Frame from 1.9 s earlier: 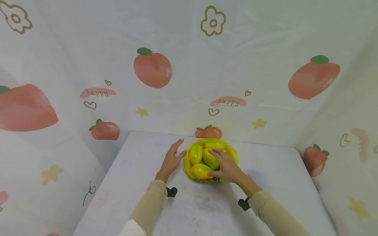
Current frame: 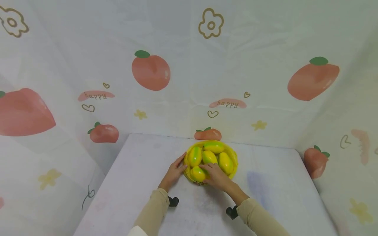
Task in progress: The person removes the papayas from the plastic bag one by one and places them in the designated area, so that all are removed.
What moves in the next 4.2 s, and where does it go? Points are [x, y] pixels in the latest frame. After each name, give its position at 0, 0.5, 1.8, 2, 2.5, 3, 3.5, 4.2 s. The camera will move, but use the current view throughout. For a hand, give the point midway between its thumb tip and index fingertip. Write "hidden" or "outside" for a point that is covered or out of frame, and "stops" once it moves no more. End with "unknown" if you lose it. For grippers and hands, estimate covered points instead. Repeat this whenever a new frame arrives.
yellow-green papaya: [200, 174] [199, 174] [205, 165] [208, 163] [220, 155] [234, 151] [242, 149] [249, 153]
right hand: [199, 175] [199, 175] [204, 167] [207, 165] [219, 157] [233, 152] [243, 150] [251, 153]

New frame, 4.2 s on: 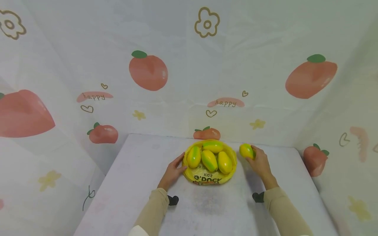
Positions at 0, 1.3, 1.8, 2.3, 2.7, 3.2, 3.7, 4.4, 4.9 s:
right hand: [250, 152] [248, 155] [245, 151] [239, 149] [231, 151] [221, 154] [212, 158] [203, 160] [204, 161]

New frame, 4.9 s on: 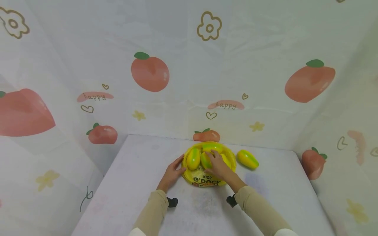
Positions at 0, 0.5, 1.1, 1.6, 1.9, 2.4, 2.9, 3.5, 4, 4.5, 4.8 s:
yellow-green papaya: [208, 162] [208, 162] [208, 162] [207, 157] [208, 156] [215, 154] [225, 152] [238, 151] [248, 150] [257, 150] [261, 152]
right hand: [203, 163] [204, 164] [204, 164] [205, 159] [207, 158] [214, 156] [225, 154] [239, 153] [250, 152] [259, 152] [264, 154]

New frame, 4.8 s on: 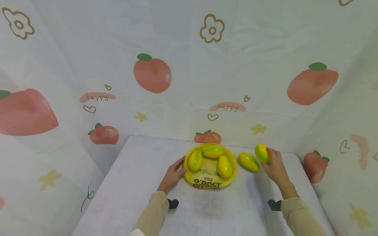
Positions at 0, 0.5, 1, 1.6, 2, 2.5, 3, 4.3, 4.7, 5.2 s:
yellow-green papaya: [263, 154] [265, 158] [264, 163] [263, 164] stops
right hand: [266, 156] [268, 161] [267, 166] [265, 167] [267, 165] [263, 159] [253, 154] [227, 163] [223, 165] [217, 168]

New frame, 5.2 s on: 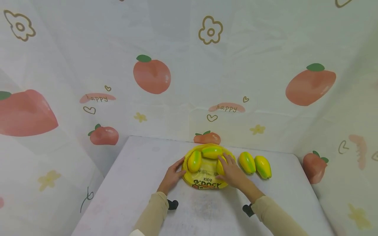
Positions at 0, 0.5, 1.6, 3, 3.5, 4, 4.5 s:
yellow-green papaya: [223, 167] [221, 169] [217, 172] [217, 165] [224, 165] [235, 165] [245, 170]
right hand: [216, 168] [215, 171] [213, 174] [213, 166] [221, 165] [231, 166] [242, 171]

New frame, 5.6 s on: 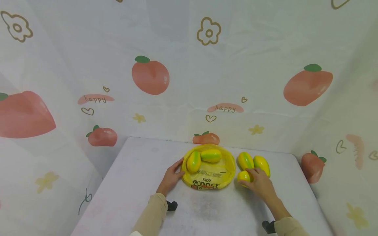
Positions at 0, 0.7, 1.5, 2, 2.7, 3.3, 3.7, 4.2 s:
right hand: [242, 178] [242, 178] [242, 178] [242, 175] [238, 165] [229, 163] [224, 162] [218, 160]

